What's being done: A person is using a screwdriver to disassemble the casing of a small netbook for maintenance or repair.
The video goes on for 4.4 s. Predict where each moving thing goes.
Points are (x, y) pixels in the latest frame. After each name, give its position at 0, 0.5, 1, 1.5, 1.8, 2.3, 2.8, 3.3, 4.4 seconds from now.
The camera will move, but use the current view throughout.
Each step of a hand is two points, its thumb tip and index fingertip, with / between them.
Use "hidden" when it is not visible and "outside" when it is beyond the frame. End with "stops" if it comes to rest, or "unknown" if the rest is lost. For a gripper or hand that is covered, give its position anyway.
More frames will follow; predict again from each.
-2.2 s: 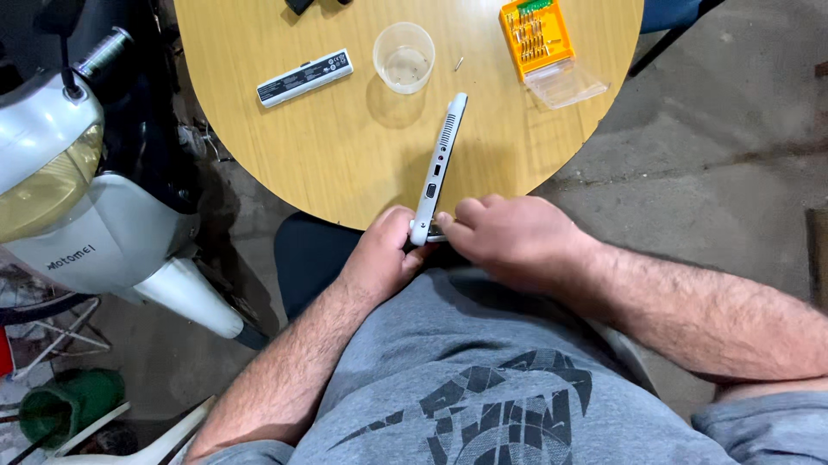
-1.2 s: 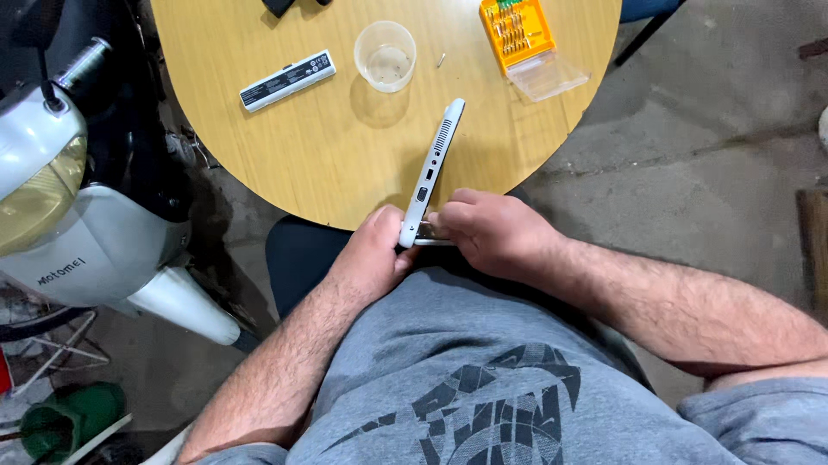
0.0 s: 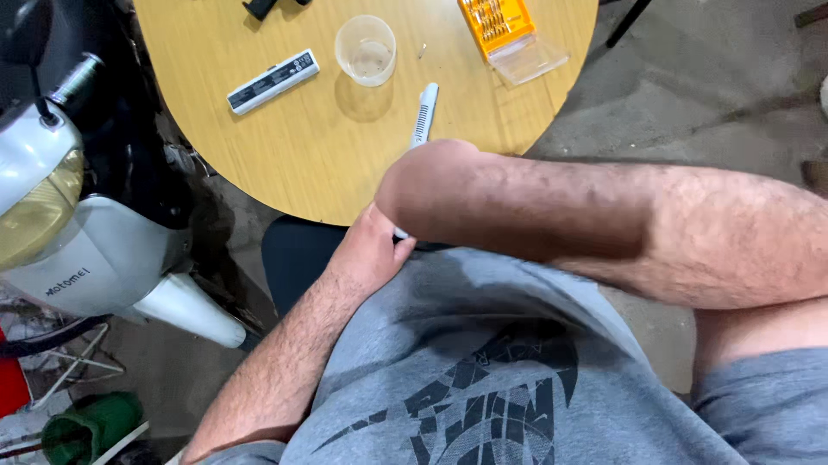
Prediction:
small white netbook: (419, 136) (412, 166) (408, 166) (402, 166) (402, 166) (402, 169) (403, 165) (391, 169) (394, 172)
left hand: (418, 236)/(403, 210) (419, 235)/(397, 218) (413, 237)/(394, 218) (402, 213)/(378, 197) (403, 219)/(389, 188) (403, 214)/(389, 188) (405, 204)/(385, 208) (397, 208)/(381, 213) (402, 207)/(380, 216)
right hand: (433, 223)/(437, 225) (410, 207)/(420, 205) (414, 210)/(427, 207) (414, 215)/(421, 214) (426, 210)/(432, 220) (419, 210)/(424, 215) (422, 208)/(423, 208) (409, 206)/(415, 210) (410, 200)/(419, 203)

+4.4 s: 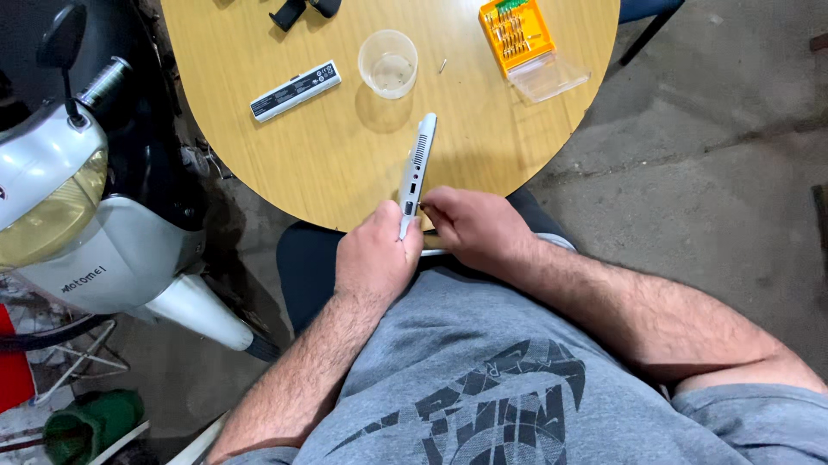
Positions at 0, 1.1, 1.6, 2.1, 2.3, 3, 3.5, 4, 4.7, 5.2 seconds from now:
small white netbook: (414, 187) (412, 188) (409, 188) (408, 178) (404, 178) (395, 189) (402, 173) (400, 188) (388, 191) (386, 194)
red-orange handled screwdriver: (424, 207) (427, 206) (421, 200) (427, 202) (430, 204) (439, 208) (438, 218) (464, 193) (477, 182) (487, 156)
left hand: (420, 222)/(397, 229) (417, 223)/(395, 226) (415, 225)/(392, 229) (433, 231)/(413, 233) (434, 230)/(409, 231) (388, 221)/(379, 176) (402, 213)/(413, 199) (383, 211)/(398, 198) (363, 212)/(354, 181) (366, 219)/(354, 198)
right hand: (428, 215)/(437, 218) (439, 209)/(449, 208) (429, 212)/(439, 212) (444, 202)/(446, 212) (446, 202)/(446, 208) (439, 215)/(425, 202) (418, 232)/(417, 214) (462, 207)/(449, 207) (482, 178)/(455, 190) (488, 160)/(487, 158)

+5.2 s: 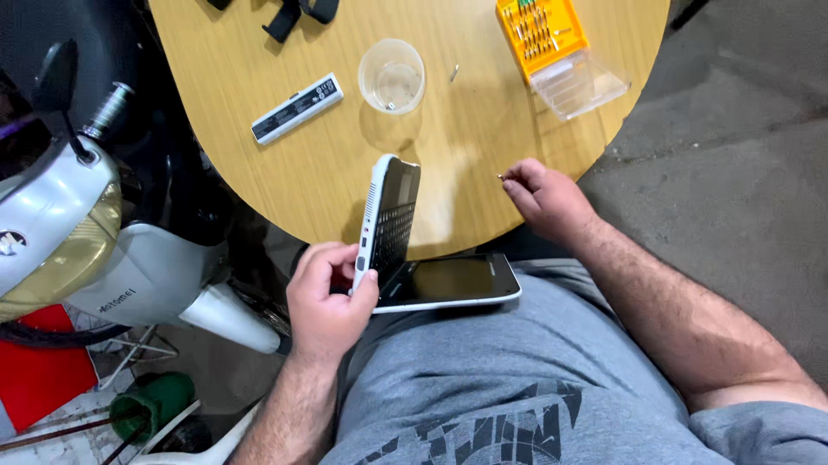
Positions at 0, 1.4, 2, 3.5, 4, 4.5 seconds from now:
small white netbook: (391, 243) (393, 246) (390, 246) (393, 257) (397, 284) (410, 262)
red-orange handled screwdriver: (507, 180) (408, 174) (404, 186) hidden (409, 203) hidden
left hand: (371, 271)/(356, 251) (389, 211)/(379, 162) (393, 210)/(384, 162) (400, 208)/(396, 165) (421, 210)/(420, 191) (422, 275)/(390, 239)
right hand: (508, 185)/(508, 180) (409, 173)/(395, 157) (421, 178)/(426, 192) (421, 190)/(430, 199) (438, 177)/(442, 187) (437, 176)/(437, 182)

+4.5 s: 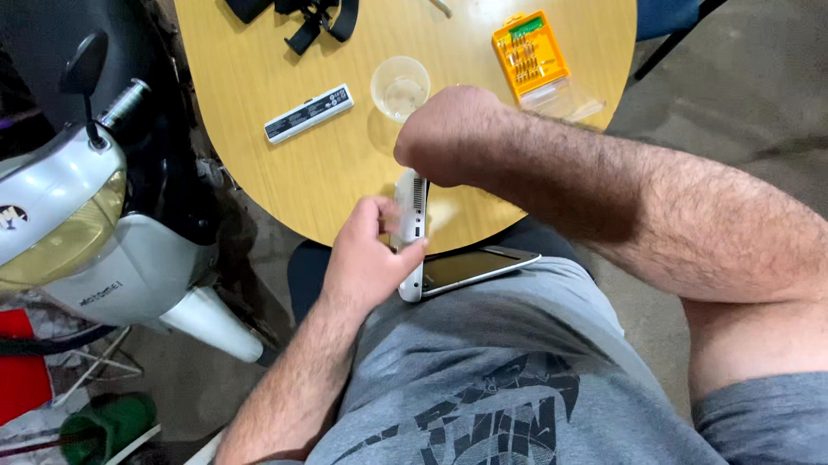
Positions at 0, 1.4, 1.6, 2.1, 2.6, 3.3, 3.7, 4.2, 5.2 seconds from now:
small white netbook: (414, 236) (389, 243) (384, 237) (377, 241) (383, 247) (386, 248) (384, 252) (381, 254) (393, 269)
red-orange handled screwdriver: hidden hidden hidden hidden hidden (385, 188) (402, 178) (431, 163) (473, 140)
left hand: (425, 247)/(395, 217) (389, 253)/(379, 208) (388, 232)/(374, 179) (391, 193)/(383, 176) (357, 162)/(367, 175) (363, 175)/(370, 179) (363, 177)/(365, 181) (366, 179)/(368, 183) (385, 188)/(384, 193)
right hand: (441, 160)/(441, 166) (429, 170)/(423, 183) (409, 167)/(405, 175) (402, 151)/(406, 167) (397, 149)/(400, 158) (383, 184)/(373, 181) (401, 180)/(399, 173) (454, 144)/(458, 138) (392, 191)/(375, 189)

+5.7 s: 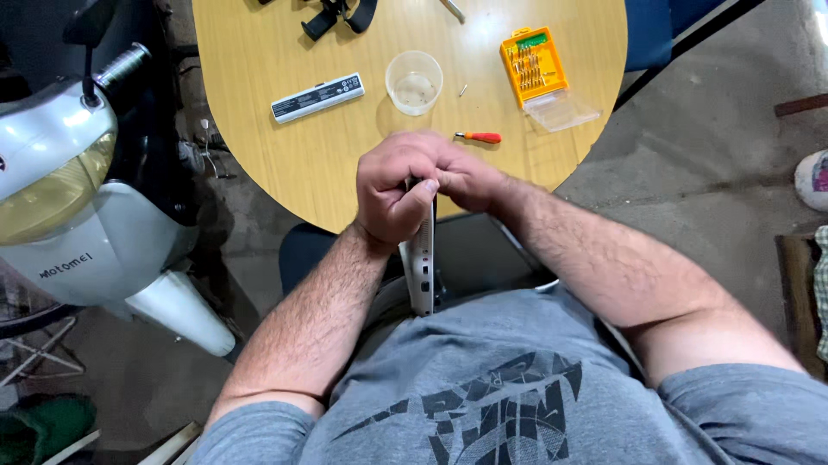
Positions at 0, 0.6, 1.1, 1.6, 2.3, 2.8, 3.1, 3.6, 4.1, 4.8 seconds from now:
small white netbook: (426, 261) (415, 221) (411, 190) (410, 182) (406, 188) (402, 190) (402, 188) (396, 188) (401, 192) (402, 195)
left hand: (444, 177)/(438, 186) (414, 133)/(412, 143) (407, 122)/(409, 125) (400, 120)/(405, 125) (386, 114)/(392, 129) (378, 113)/(386, 131) (379, 114)/(388, 133) (384, 105)/(385, 127) (411, 157)/(387, 121) (397, 145)/(391, 122)
right hand: (427, 175)/(389, 166) (425, 160)/(404, 141) (413, 143)/(409, 111) (403, 155)/(398, 121) (405, 156)/(396, 128) (395, 167)/(388, 137) (392, 158)/(388, 139) (391, 151)/(390, 141) (400, 141)/(404, 139) (383, 145)/(399, 140)

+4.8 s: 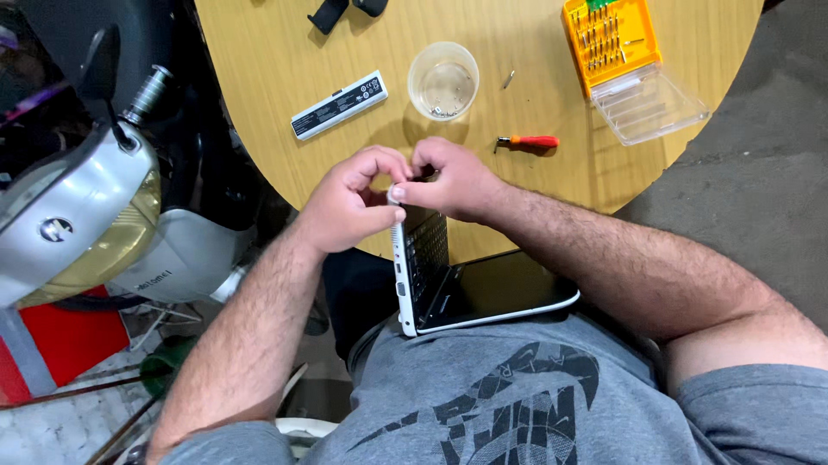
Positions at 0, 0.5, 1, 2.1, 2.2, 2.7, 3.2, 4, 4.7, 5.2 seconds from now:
red-orange handled screwdriver: (529, 141) (529, 141) (529, 141) (529, 141) (529, 141) (529, 141) (529, 141) (520, 127) (508, 142) (495, 131)
small metal screwdriver bit: (495, 147) (495, 147) (495, 147) (495, 147) (495, 147) (495, 147) (495, 147) (495, 147) (484, 142) (475, 137)
left hand: (409, 213)/(399, 185) (426, 212)/(393, 193) (409, 216)/(387, 197) (414, 212)/(415, 180) (416, 211)/(414, 182) (416, 207)/(413, 186) (398, 208)/(398, 188) (408, 206)/(403, 188) (416, 199)/(410, 186) (417, 188)/(416, 189)
right hand: (399, 193)/(419, 180) (394, 201)/(414, 183) (394, 204)/(414, 188) (408, 199)/(419, 183) (409, 200)/(420, 184) (411, 200)/(423, 181) (521, 134)/(521, 107) (518, 137)/(520, 127) (510, 143)/(516, 139) (487, 141)/(482, 136)

